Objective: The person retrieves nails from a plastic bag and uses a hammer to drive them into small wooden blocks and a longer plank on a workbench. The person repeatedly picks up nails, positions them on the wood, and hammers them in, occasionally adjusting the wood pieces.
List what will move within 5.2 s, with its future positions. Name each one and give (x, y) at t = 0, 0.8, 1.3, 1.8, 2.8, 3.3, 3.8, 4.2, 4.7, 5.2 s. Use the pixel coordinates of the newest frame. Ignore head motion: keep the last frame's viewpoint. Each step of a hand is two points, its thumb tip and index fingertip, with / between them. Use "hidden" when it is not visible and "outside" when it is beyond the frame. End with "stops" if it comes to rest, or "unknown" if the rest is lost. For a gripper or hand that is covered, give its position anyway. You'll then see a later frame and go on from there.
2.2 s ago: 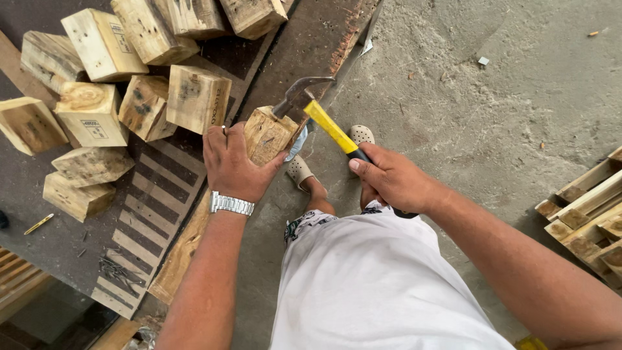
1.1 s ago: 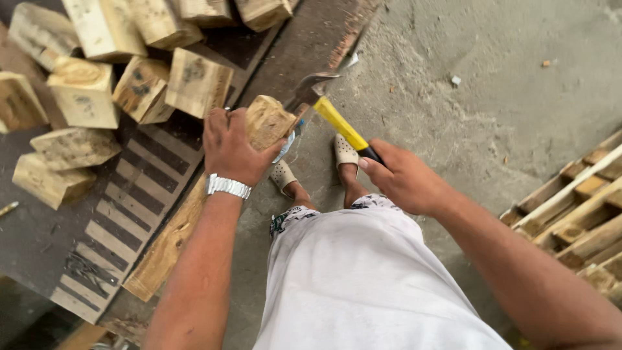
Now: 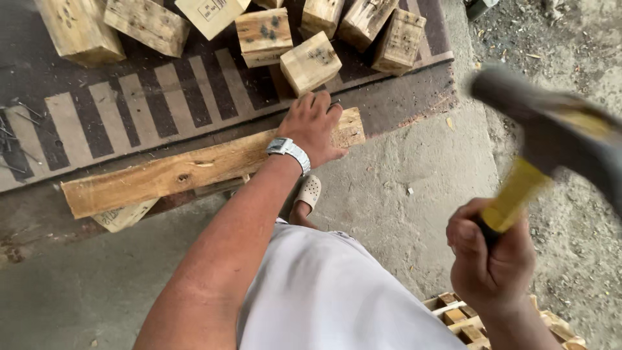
claw hammer with yellow and black handle: (520, 185) (480, 185) (395, 179) (381, 173) (381, 185) (372, 183) (367, 184) (369, 182) (366, 194) (382, 191)
steel nail: hidden hidden hidden hidden hidden (327, 120) (330, 130) (326, 131) (325, 134) hidden
left hand: (344, 155)/(335, 110) (342, 155)/(333, 110) (341, 156)/(332, 112) (344, 155)/(338, 112) (306, 110)/(313, 107) (330, 124)/(333, 122) (329, 133)/(332, 130) (324, 132)/(330, 132) (323, 137)/(326, 133) (319, 165)/(313, 113)
right hand: (447, 209)/(452, 206) (428, 204)/(435, 199) (399, 203)/(407, 201) (382, 212)/(393, 210) (367, 225)/(368, 229) (359, 223)/(362, 227) (358, 223)/(364, 224) (363, 221)/(374, 219) (361, 221)/(371, 216) (374, 231)/(380, 234)

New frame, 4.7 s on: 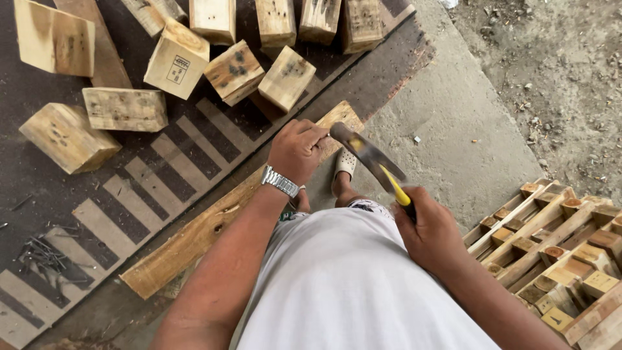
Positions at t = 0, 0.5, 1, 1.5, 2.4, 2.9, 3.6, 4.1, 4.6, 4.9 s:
claw hammer with yellow and black handle: (387, 177) (399, 165) (380, 190) (405, 170) (469, 192) (367, 171) (402, 204) (411, 232) (323, 222) (251, 226)
long wooden plank: (243, 199) (248, 197) (247, 197) (245, 199) (246, 201) (248, 199) (254, 179) (247, 172) (250, 172) (257, 174)
pale wooden block with printed stamp: (183, 281) (183, 281) (183, 281) (183, 281) (183, 281) (183, 281) (183, 281) (183, 281) (171, 277) (170, 272)
left hand: (325, 140)/(327, 134) (331, 164)/(306, 121) (329, 162)/(307, 124) (334, 161)/(307, 126) (333, 161)/(311, 124) (333, 163)/(310, 125) (233, 208)/(204, 175) (189, 286)/(104, 282) (180, 279)/(103, 256) (174, 276)/(131, 243)
right hand: (392, 203)/(399, 194) (406, 204)/(412, 204) (392, 222)/(400, 221) (406, 208)/(412, 202) (410, 200)/(415, 198) (383, 196)/(391, 192) (414, 227)/(422, 227) (425, 251)/(431, 249) (348, 237)/(348, 225) (277, 244)/(278, 231)

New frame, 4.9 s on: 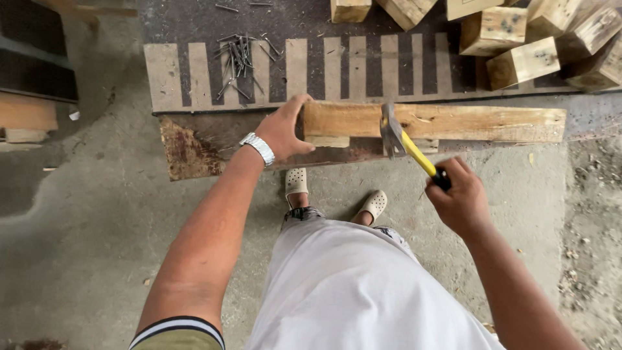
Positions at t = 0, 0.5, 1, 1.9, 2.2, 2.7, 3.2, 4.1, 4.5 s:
claw hammer with yellow and black handle: (416, 154) (333, 111) (323, 134) (320, 144) (320, 144) (319, 145) (361, 122) (358, 229) (297, 203)
long wooden plank: (434, 122) (434, 130) (433, 133) (430, 133) (428, 133) (426, 133) stops
pale wooden block with printed stamp: (327, 141) (330, 156) (329, 157) (331, 159) (332, 159) (333, 160) (331, 156) (326, 150) (326, 150)
left hand: (312, 151)/(308, 98) (321, 155)/(313, 114) (322, 159)/(318, 118) (325, 162)/(318, 118) (325, 162)/(318, 118) (325, 161)/(320, 118) (283, 162)/(283, 143) (300, 127)/(290, 122) (316, 117)/(298, 121)
right hand: (430, 182)/(437, 173) (346, 151)/(362, 133) (344, 154)/(351, 137) (345, 154)/(354, 143) (346, 154)/(355, 144) (345, 154)/(354, 143) (369, 143)/(381, 139) (382, 261)/(384, 244) (318, 241)/(320, 217)

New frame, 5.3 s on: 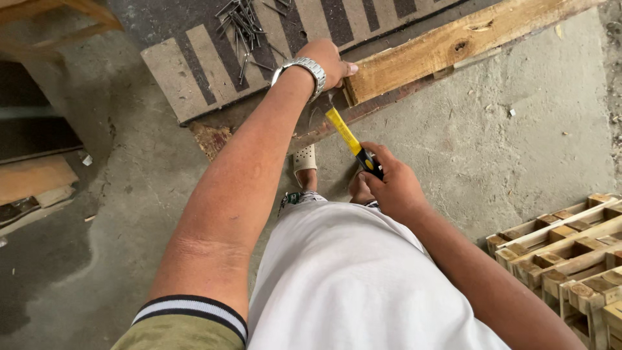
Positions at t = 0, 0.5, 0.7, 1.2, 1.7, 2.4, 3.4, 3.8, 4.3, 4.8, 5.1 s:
claw hammer with yellow and black handle: (344, 132) (374, 179) (394, 188) (410, 178) (421, 169) (440, 122) (447, 126) (443, 126) (444, 115) (532, 122) (449, 107)
long wooden plank: (478, 35) (478, 35) (478, 35) (478, 35) (478, 35) (478, 35) (478, 35) (474, 42) (477, 39) (475, 36) (493, 23)
steel nail: hidden hidden hidden (331, 75) (369, 71) (390, 75) stops
left hand: (359, 68)/(333, 84) (294, 88)/(300, 93) (285, 102)/(292, 98) (335, 80)/(335, 69) (376, 75)/(373, 79) (394, 77)/(389, 79) (392, 89)/(394, 60) (373, 103)/(351, 61) (372, 105)/(352, 63) (373, 103)/(352, 64) (376, 100)/(354, 59)
right hand: (361, 176)/(364, 146) (398, 217)/(395, 188) (410, 225)/(411, 198) (421, 222)/(425, 195) (427, 216)/(431, 187) (440, 174)/(443, 153) (439, 169)/(443, 162) (444, 174)/(449, 165) (443, 165)/(448, 163) (468, 166)/(472, 166) (442, 156)/(453, 157)

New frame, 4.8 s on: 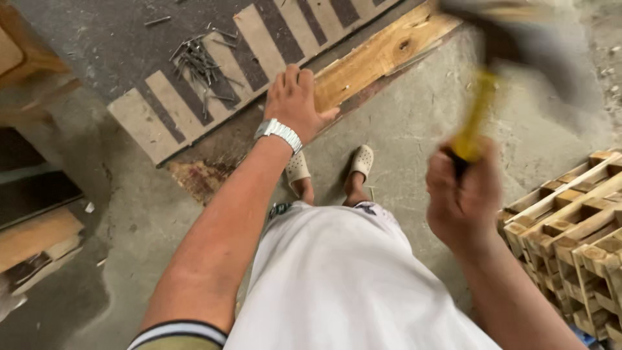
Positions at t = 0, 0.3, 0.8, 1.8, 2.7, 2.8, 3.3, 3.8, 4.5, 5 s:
claw hammer with yellow and black handle: (479, 107) (402, 104) (534, 182) (376, 115) (377, 114) (377, 114) (375, 116) (378, 114) (373, 115) (362, 118)
long wooden plank: (418, 31) (432, 16) (421, 24) (420, 23) (423, 18) stops
left hand: (335, 111)/(307, 78) (337, 108)/(308, 73) (333, 111)/(306, 79) (334, 106)/(301, 61) (260, 101)/(265, 98) (260, 100)/(267, 99) (284, 144)/(281, 140) (309, 85)/(310, 81) (321, 85)/(321, 79) (322, 88)/(322, 79)
right hand: (429, 159)/(434, 158) (405, 153)/(416, 151) (422, 151)/(429, 147) (390, 152)/(400, 149) (384, 151)/(393, 149) (384, 152)/(393, 149) (381, 151)/(389, 148) (383, 152)/(392, 149) (383, 154)/(392, 146) (375, 155)/(385, 147)

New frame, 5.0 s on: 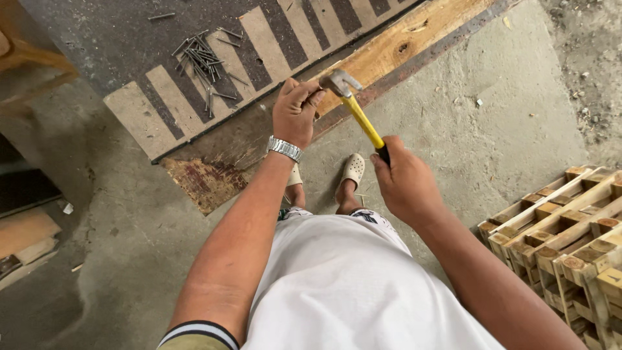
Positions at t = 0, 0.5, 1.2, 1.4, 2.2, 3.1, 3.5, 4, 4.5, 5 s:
claw hammer with yellow and black handle: (363, 122) (381, 117) (432, 89) (373, 114) (435, 121) (361, 119) (359, 127) (448, 208) (466, 202) (468, 173)
long wooden plank: (421, 31) (421, 31) (425, 21) (427, 20) (432, 19) (432, 19) (429, 25) (436, 22) (434, 19) (422, 23)
pale wooden block: hidden hidden hidden hidden hidden (397, 17) (397, 17) (397, 17) (403, 58) (396, 62)
left hand: (322, 93)/(322, 84) (301, 99)/(304, 83) (334, 117)/(306, 75) (336, 114)/(309, 75) (335, 116)/(310, 78) (334, 118)/(308, 76) (329, 121)/(304, 82) (378, 82)/(353, 35) (398, 73)/(377, 17) (385, 77)/(367, 27)
right hand: (374, 157)/(384, 150) (385, 156)/(394, 150) (411, 148)/(421, 143) (385, 145)/(398, 144) (397, 141)/(405, 141) (383, 148)/(391, 144) (375, 160)/(382, 156) (453, 233)/(455, 231) (468, 219)/(469, 217) (471, 192)/(473, 191)

